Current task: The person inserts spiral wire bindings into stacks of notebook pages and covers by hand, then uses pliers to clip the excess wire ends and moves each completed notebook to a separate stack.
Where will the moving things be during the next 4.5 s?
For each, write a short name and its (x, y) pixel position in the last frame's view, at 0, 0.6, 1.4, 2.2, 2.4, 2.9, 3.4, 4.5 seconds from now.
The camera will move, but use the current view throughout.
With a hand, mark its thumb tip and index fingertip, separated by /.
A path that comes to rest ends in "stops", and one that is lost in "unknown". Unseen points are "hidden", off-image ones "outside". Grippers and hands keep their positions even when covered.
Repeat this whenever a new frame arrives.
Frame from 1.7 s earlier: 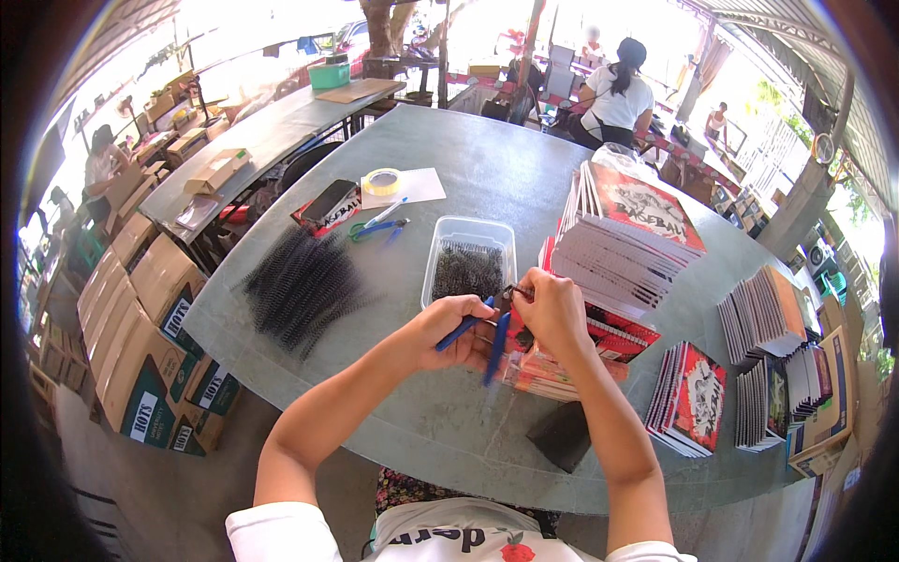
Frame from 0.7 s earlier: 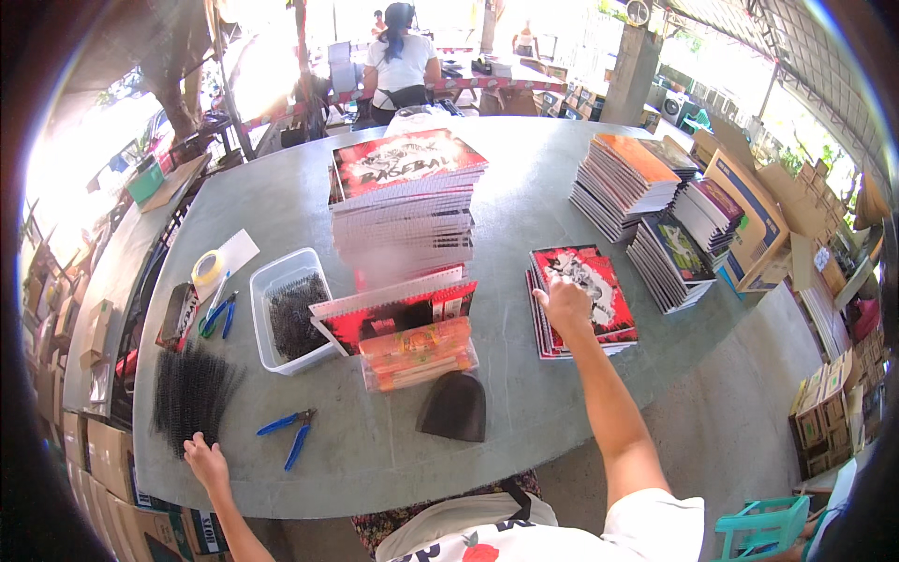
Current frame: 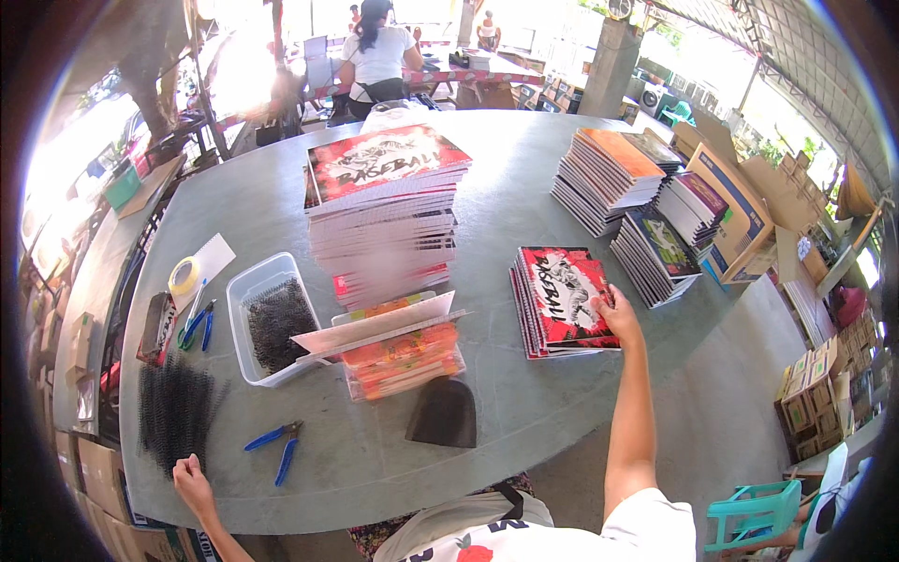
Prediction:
red baseball notebook: (377, 326) (377, 326) (360, 340) (365, 332) (359, 335) (348, 334) (353, 335) (368, 329)
black spiral coil: hidden hidden (250, 387) (283, 379) (277, 373) (264, 352) (277, 354) (276, 349)
left hand: (186, 455)/(187, 467) (181, 451)/(185, 464) (260, 392)/(240, 352) (304, 346)/(295, 339) (294, 339)/(285, 332) (271, 350)/(266, 332) (415, 554)/(403, 507) (455, 411)/(437, 379)
right hand: (591, 300)/(609, 288) (606, 353)/(609, 315) (311, 345)/(305, 328) (318, 334)/(311, 323) (314, 333)/(307, 325) (305, 338)/(304, 324) (310, 333)/(310, 321) (319, 331)/(314, 313)

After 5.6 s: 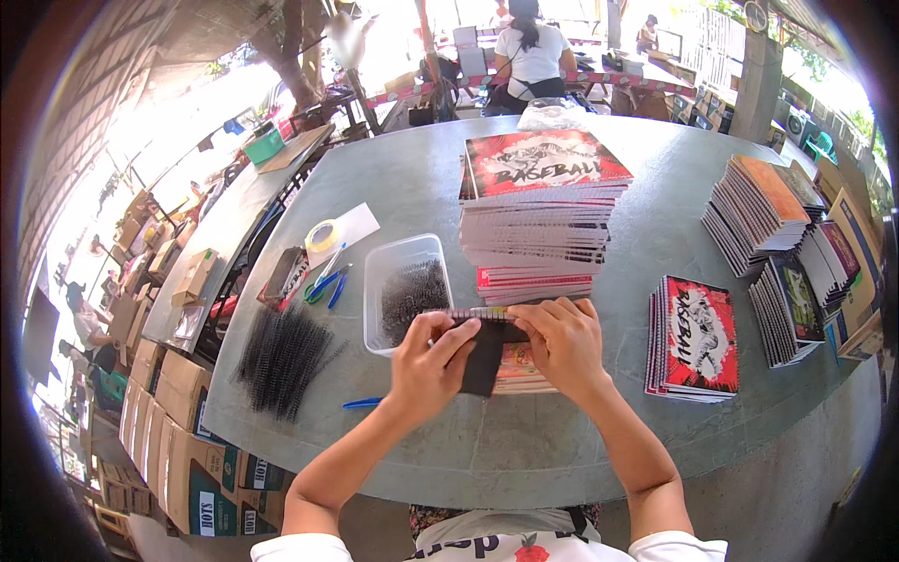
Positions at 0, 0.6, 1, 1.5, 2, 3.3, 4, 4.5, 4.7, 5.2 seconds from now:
blue-handled cutting pliers: (365, 403) (365, 403) (365, 403) (365, 403) (365, 403) (380, 417) (415, 335) (405, 342) (393, 345) (393, 366)
black rubber pad: (482, 355) (498, 342) (529, 353) (541, 340) (559, 390) (535, 414) stops
red baseball notebook: (513, 323) (534, 323) (523, 313) (547, 316) (507, 328) (521, 321) (520, 322) (521, 314) (518, 318) (618, 277)
black spiral coil: (478, 315) (506, 305) (524, 299) (517, 308) (509, 316) (518, 299) (531, 297) (531, 287) (528, 291) (636, 312)
left hand: (467, 348)/(470, 331) (495, 341)/(499, 323) (518, 334)/(525, 316) (511, 304)/(509, 281) (547, 379)/(563, 356) (381, 440)/(384, 400) (435, 351)/(442, 348) (405, 330)/(440, 330) (402, 330)/(437, 337) (397, 369)/(406, 357)
right hand: (523, 324)/(516, 315) (567, 321)/(562, 312) (568, 318)/(561, 314) (599, 306)/(566, 316) (570, 326)/(556, 322) (589, 307)/(584, 292) (448, 307)/(443, 286) (438, 297)/(451, 289) (434, 300)/(448, 292) (643, 271)/(655, 256)

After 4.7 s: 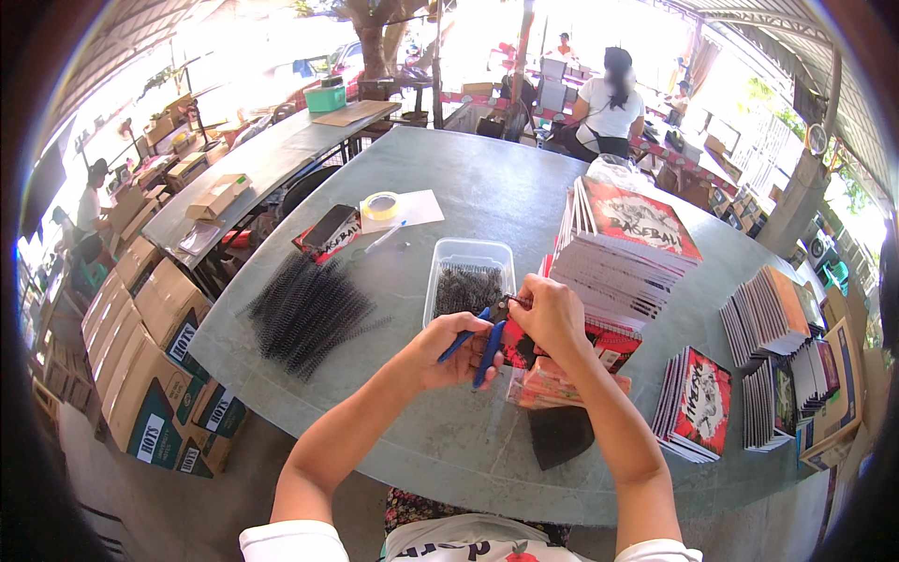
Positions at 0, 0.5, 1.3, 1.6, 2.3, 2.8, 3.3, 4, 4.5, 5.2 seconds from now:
blue-handled cutting pliers: (485, 334) (458, 356) (445, 360) (437, 364) (424, 373) (404, 363) stops
red baseball notebook: (576, 344) (670, 333) (702, 400) (708, 407) (711, 400) stops
red baseball notebook: hidden hidden hidden hidden hidden hidden hidden (601, 341) (584, 356) (592, 361)
bunch of unbound red notebooks: hidden hidden hidden hidden hidden hidden (613, 248) (603, 315) (586, 341) (597, 353)
red baseball notebook: hidden hidden hidden hidden hidden hidden (639, 235) (640, 257) stops
black spiral coil: (597, 323) (665, 368) (726, 410) (731, 415) hidden hidden hidden hidden hidden hidden
left hand: (483, 323)/(512, 339) (453, 359)/(457, 350) (440, 373)/(438, 357) (436, 378)/(432, 354) (419, 384)/(409, 357) (407, 380)/(388, 353) (480, 351)/(463, 316) (566, 336)/(562, 318) (485, 360)/(479, 311) (298, 330)/(290, 333)
right hand: (511, 305)/(525, 302) (692, 334)/(700, 326) (723, 423)/(723, 431) (729, 429)/(734, 429) (618, 458)/(617, 462) (587, 249)/(584, 227) (584, 300)/(573, 279) (630, 370)/(635, 350) (643, 337)/(650, 332) (550, 377)/(545, 357)

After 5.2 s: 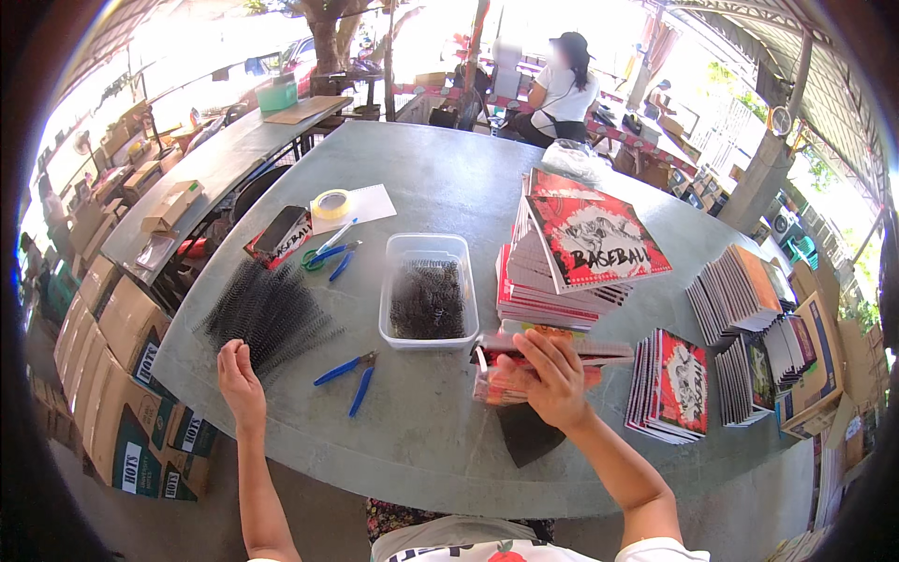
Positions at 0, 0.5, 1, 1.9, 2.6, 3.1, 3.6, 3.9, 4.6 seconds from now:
black rubber pad: (528, 434) (528, 434) (528, 434) (528, 434) (528, 434) (480, 335) (466, 333) (504, 357) (518, 330)
red baseball notebook: (555, 354) (546, 356) (559, 353) (555, 349) (553, 345) (548, 347) (538, 347) (542, 345) (552, 343)
bunch of unbound red notebooks: (559, 346) (548, 335) (565, 342) (566, 326) stops
red baseball notebook: (597, 242) (604, 222) (615, 213) stops
black spiral coil: hidden (291, 342) (351, 365) (425, 356) (438, 319) (493, 329) (500, 335) (515, 336) (551, 339)
left hand: (249, 344)/(243, 348) (305, 316)/(297, 322) (367, 326)/(382, 326) (464, 329)/(460, 320) (486, 385)/(480, 373) (453, 334)/(458, 296) (460, 343)/(478, 325) (480, 343)/(497, 327) (522, 352)/(536, 341)
right hand: (512, 374)/(504, 355) (568, 254)/(565, 265) (508, 366)/(498, 350) (479, 336)/(488, 330) (481, 323)/(489, 316) (542, 347)/(547, 339) (533, 348)/(535, 344) (533, 347)/(533, 341) (572, 351)/(572, 343)

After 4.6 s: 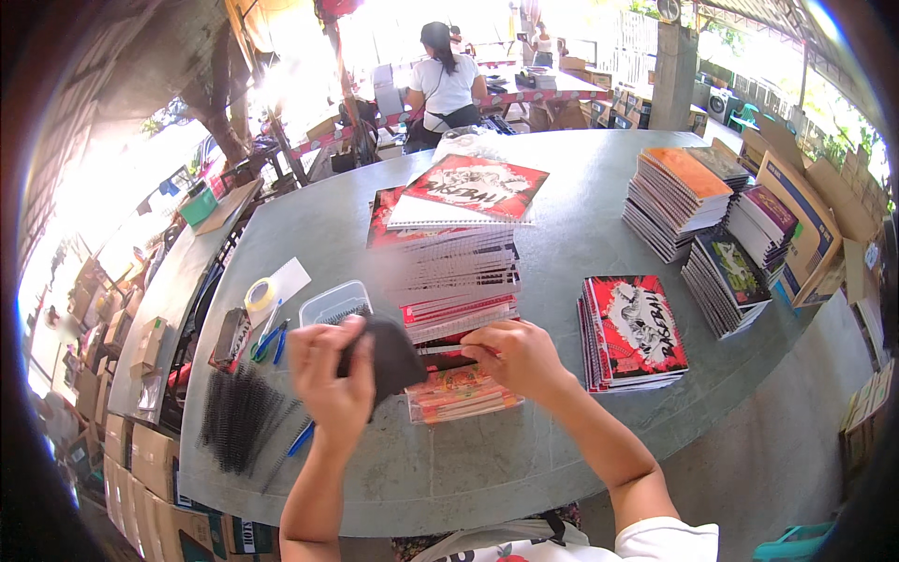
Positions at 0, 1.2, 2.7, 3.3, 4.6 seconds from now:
blue-handled cutting pliers: (302, 437) (302, 437) (302, 437) (302, 437) (330, 387)
black rubber pad: (391, 358) (464, 382) (478, 433) stops
red baseball notebook: (447, 351) (442, 354) (431, 365) (436, 363) (397, 382)
black spiral coil: (438, 350) (430, 351) (422, 353) (442, 355) (442, 329)
left hand: (416, 372)/(420, 359) (442, 355)/(443, 344) (512, 351)/(506, 325) (466, 385)/(461, 363) (367, 387)/(374, 388)
right hand: (466, 353)/(465, 344) (487, 341)/(475, 340) (504, 352)/(491, 345) (519, 343)/(512, 329) (376, 344)/(356, 326)

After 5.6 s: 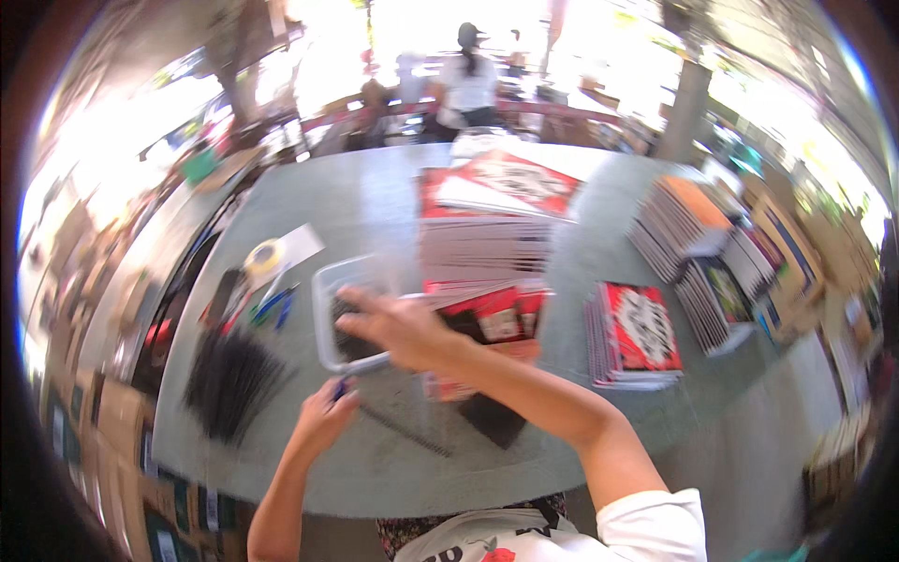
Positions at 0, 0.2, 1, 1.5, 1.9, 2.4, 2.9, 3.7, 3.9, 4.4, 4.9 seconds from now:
blue-handled cutting pliers: (340, 389) (317, 425) (320, 449) stops
red baseball notebook: (478, 326) (490, 351) (645, 336) (640, 325) stops
bunch of unbound red notebooks: (499, 309) (499, 309) (499, 309) (499, 309) (499, 309) (499, 309) (499, 309) (499, 309) (499, 309) (485, 345) (485, 328)
red baseball notebook: (513, 183) (513, 183) (513, 183) (513, 183) (518, 183) (473, 311) (462, 305) (471, 317) (468, 316) (496, 330) (482, 298)
black spiral coil: (405, 431) (405, 431) (405, 431) (405, 431) (405, 431) (405, 431) (405, 431) (405, 431) (398, 425) (315, 321) (365, 355)
left hand: (352, 397)/(347, 389) (317, 432)/(305, 415) (330, 426)/(313, 409) (327, 423)/(314, 408) (338, 414)/(320, 392) (430, 334)/(414, 321) (406, 315)/(378, 282) (402, 360)/(395, 342) (422, 454)/(426, 441) (327, 330)/(316, 312) (386, 351)/(388, 338)
right hand: (386, 329)/(357, 311) (444, 372)/(426, 358) (596, 309)/(604, 307) (565, 235)/(585, 194) (584, 209)/(565, 192) (550, 289)/(537, 279) (541, 282)/(538, 265) (523, 291)/(532, 285) (527, 289)/(529, 282) (439, 358)/(418, 347) (400, 338)/(430, 326)

